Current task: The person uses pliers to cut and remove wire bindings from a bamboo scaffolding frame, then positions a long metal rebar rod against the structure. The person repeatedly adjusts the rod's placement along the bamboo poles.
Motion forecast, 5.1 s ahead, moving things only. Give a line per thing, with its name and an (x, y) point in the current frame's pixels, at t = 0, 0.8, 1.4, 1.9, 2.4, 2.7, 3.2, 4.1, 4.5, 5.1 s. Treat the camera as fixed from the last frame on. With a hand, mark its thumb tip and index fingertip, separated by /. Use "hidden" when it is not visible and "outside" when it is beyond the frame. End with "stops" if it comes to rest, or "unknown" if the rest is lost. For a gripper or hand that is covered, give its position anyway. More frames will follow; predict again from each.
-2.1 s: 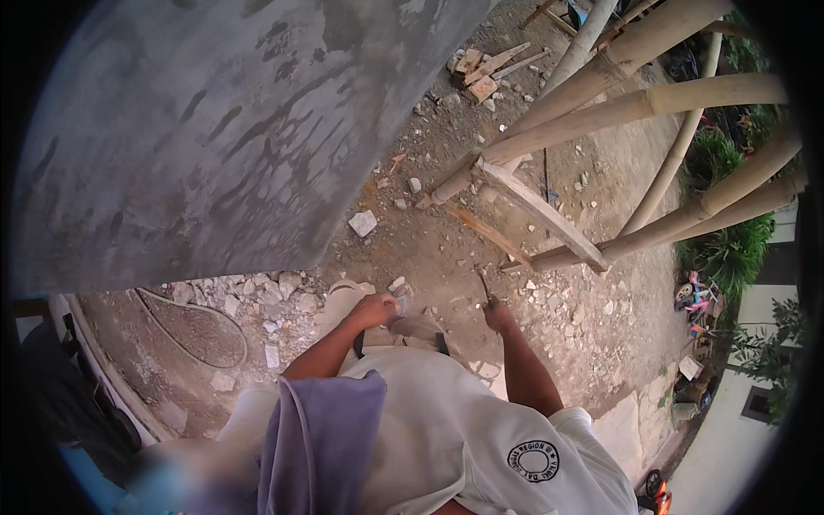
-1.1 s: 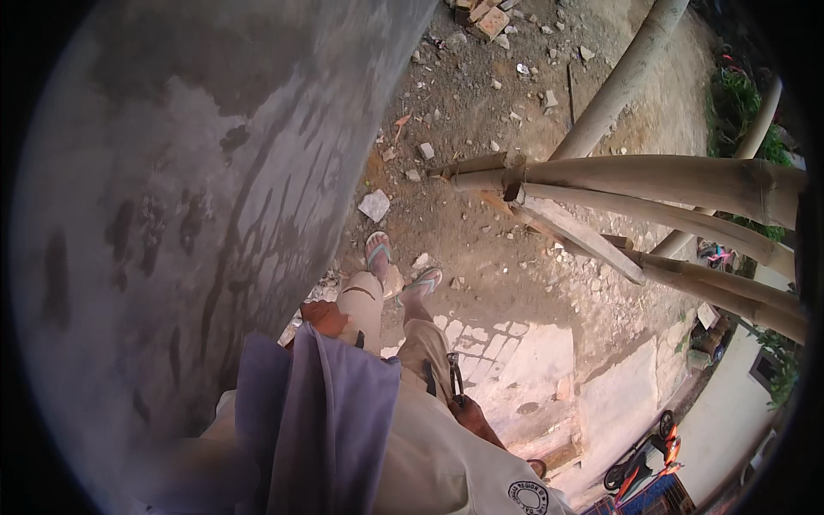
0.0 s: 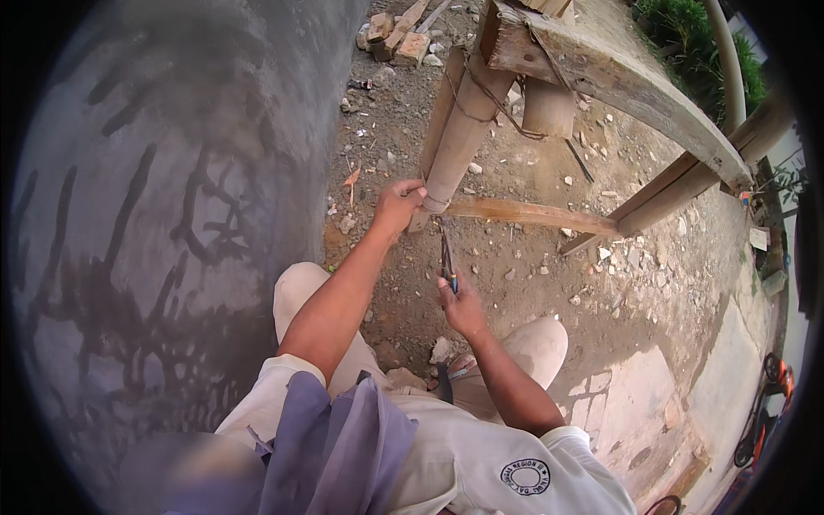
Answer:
blue-handled pliers: (447, 257) (400, 242) (422, 228) (436, 215) (390, 230) (438, 220) (408, 217) (403, 222) (474, 250) (414, 250)
thin wire binding: (435, 202) (435, 202) (435, 202) (435, 202) (435, 202) (435, 202) (435, 202) (435, 202) (451, 213) hidden
left hand: (424, 192)/(423, 183) (407, 209)/(416, 206) (408, 194)/(421, 204) (455, 237)/(446, 232) (410, 199)/(409, 229) (447, 210)/(460, 230) (433, 208)/(414, 226) (427, 206)/(417, 218) (494, 241)/(491, 256) (406, 245)/(426, 251)
right hand: (440, 279)/(445, 269) (393, 226)/(404, 215) (409, 226)/(410, 246) (429, 243)/(429, 237) (392, 220)/(381, 226) (427, 244)/(432, 250) (377, 243)/(388, 250) (367, 254)/(386, 250) (482, 286)/(492, 279) (413, 290)/(420, 290)

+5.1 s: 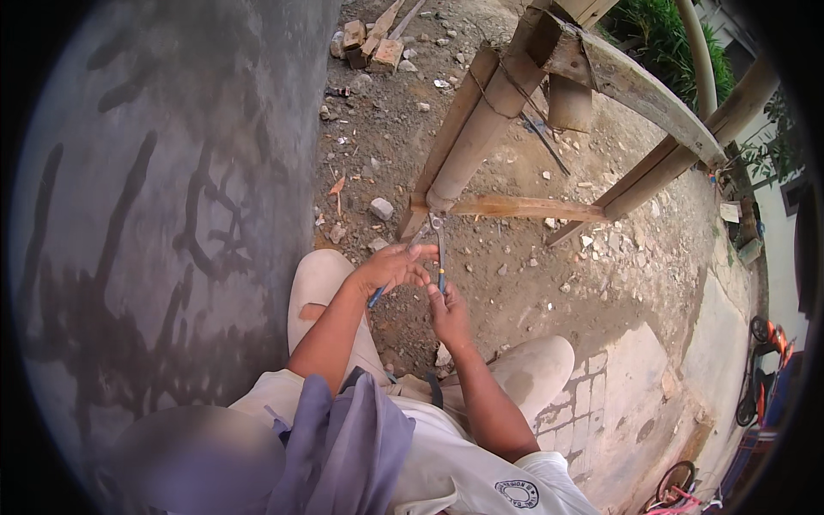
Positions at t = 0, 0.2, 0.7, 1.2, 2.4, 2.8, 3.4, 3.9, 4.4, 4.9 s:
blue-handled pliers: (424, 250) (426, 241) (419, 228) (409, 216) (447, 217) (448, 223) (508, 254) (494, 207) (473, 234) (500, 291)
left hand: (418, 245)/(434, 250) (414, 240)/(435, 244) (412, 214)/(437, 227) (402, 197)/(421, 217) (462, 204)/(455, 218) (464, 204)/(459, 220) (527, 249)/(524, 264) (407, 137)/(408, 150) (434, 137)/(439, 144) (410, 177)/(413, 177)
right hand: (427, 290)/(431, 290) (444, 280)/(449, 290) (448, 258)/(449, 263) (419, 222)/(409, 229) (465, 274)/(479, 250) (458, 268)/(475, 253) (519, 293)/(525, 282) (490, 228)/(493, 233) (463, 254)/(454, 240) (487, 302)/(494, 280)

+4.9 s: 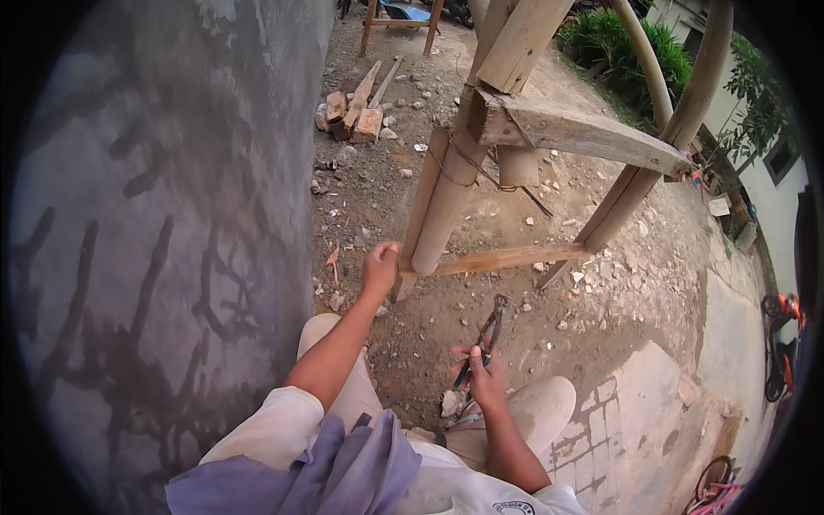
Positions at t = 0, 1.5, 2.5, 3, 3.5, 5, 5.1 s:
blue-handled pliers: (487, 339) (388, 223) (389, 208) (465, 245) (419, 374) (440, 377) (438, 375)
thin wire binding: (451, 178) (451, 178) (451, 178) (437, 194) (385, 274) hidden hidden
left hand: (395, 245)/(398, 245) (380, 227)/(396, 227) (412, 173)/(436, 182) (485, 218)/(487, 243) (368, 254)/(390, 261) (322, 33)/(303, 58) (325, 31)/(303, 53)
right hand: (474, 350)/(481, 329) (390, 182)/(389, 198) (400, 182)/(364, 200) (479, 266)/(481, 280) (425, 390)/(418, 408) (435, 386)/(439, 391) (434, 387)/(440, 390)

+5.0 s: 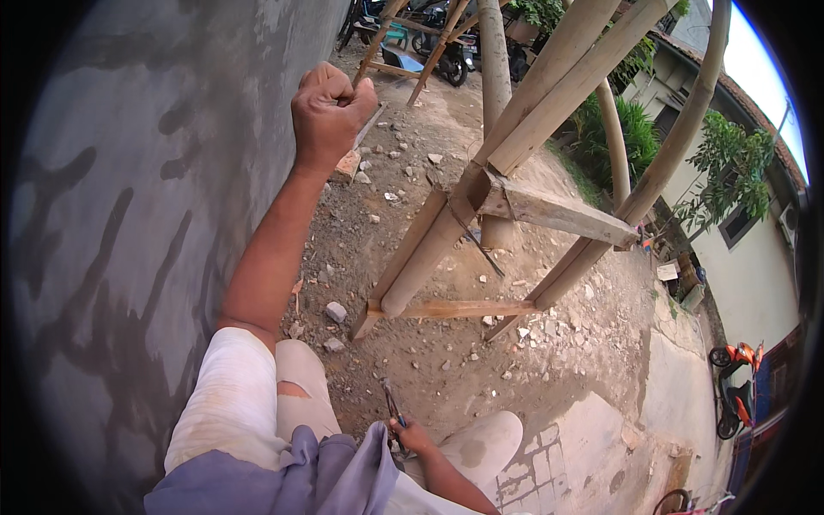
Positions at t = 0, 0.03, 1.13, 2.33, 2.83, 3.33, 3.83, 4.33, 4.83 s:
blue-handled pliers: (394, 412) (392, 411) (407, 402) (344, 440) outside outside (590, 421) (625, 382) (587, 285)
left hand: (370, 85)/(343, 101) (374, 85)/(347, 97) (404, 185)/(405, 187) (357, 185)/(354, 181) (479, 454)/(446, 441) (586, 359)/(565, 361) (614, 314)/(604, 319) (633, 278)/(621, 282) (625, 254)/(607, 261)
right hand: (390, 420)/(392, 426) (389, 421)/(393, 425) (443, 420)/(443, 412) (426, 437)/(422, 440) outside outside (653, 382)/(647, 390) (661, 356)/(661, 360) (629, 257)/(631, 262)

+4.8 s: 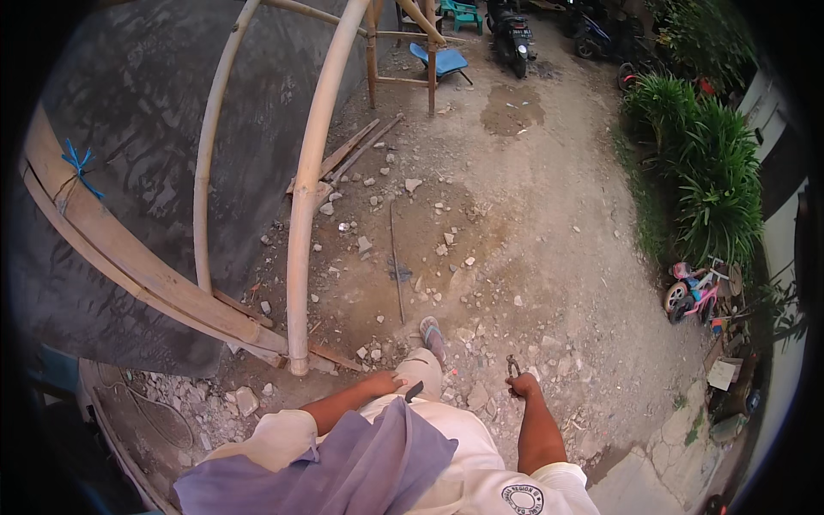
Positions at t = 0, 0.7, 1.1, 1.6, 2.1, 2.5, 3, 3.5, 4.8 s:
blue-handled pliers: (514, 371) hidden hidden (456, 206) (456, 206) (456, 206) (456, 206) hidden hidden
long metal rebar rod: (395, 261) (395, 261) (395, 261) (394, 260) (397, 267) (406, 239) (486, 200) (473, 151) (506, 71)
left hand: (407, 381)/(394, 372) (384, 237)/(381, 242) (444, 279)/(433, 283) (402, 279)/(394, 281) (405, 282)/(402, 285) (412, 253)/(407, 263) (443, 206)/(434, 217) (465, 129)/(461, 129) (471, 32)/(469, 31)
right hand: (507, 381)/(511, 389) (455, 250)/(458, 251) (500, 253)/(500, 251) (502, 232)/(502, 227) (498, 232)/(502, 229) (498, 240)/(503, 241) (504, 170)/(499, 163) (554, 160)/(559, 167) (546, 66)/(553, 70)

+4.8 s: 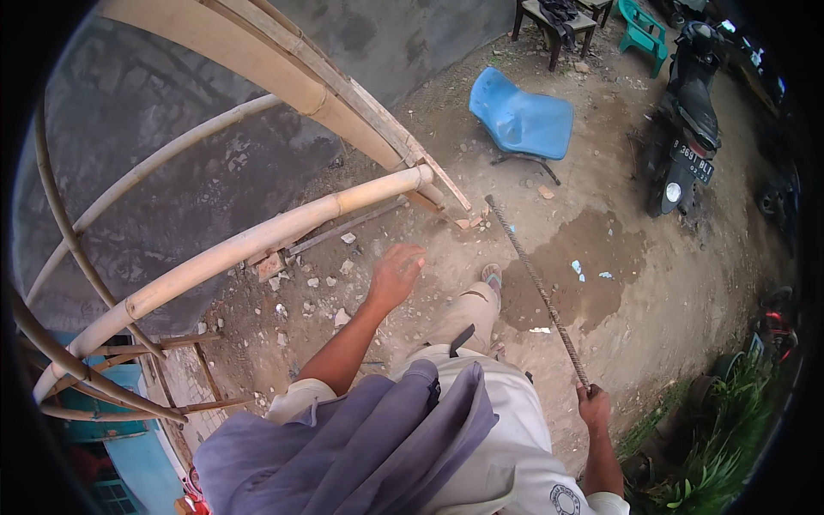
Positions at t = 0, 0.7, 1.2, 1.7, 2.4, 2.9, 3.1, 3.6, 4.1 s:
long metal rebar rod: (541, 294) (475, 129) (432, 89) (435, 92) (433, 81) (455, 129) (471, 130) (462, 145) (452, 139)
left hand: (419, 262)/(418, 252) (219, 86)/(217, 89) (213, 98)/(220, 111) (212, 100)/(223, 112) (212, 94)/(222, 113) (253, 68)/(223, 101) (407, 71)/(393, 71) (368, 151)/(370, 152) (364, 154)/(365, 152)
right hand: (579, 385)/(586, 397) (540, 186)/(550, 197) (445, 149)/(454, 158) (472, 154)/(484, 165) (455, 72)/(464, 70) (511, 153)/(525, 165) (523, 156)/(538, 165) (510, 193)/(513, 196) (506, 173)/(518, 173)

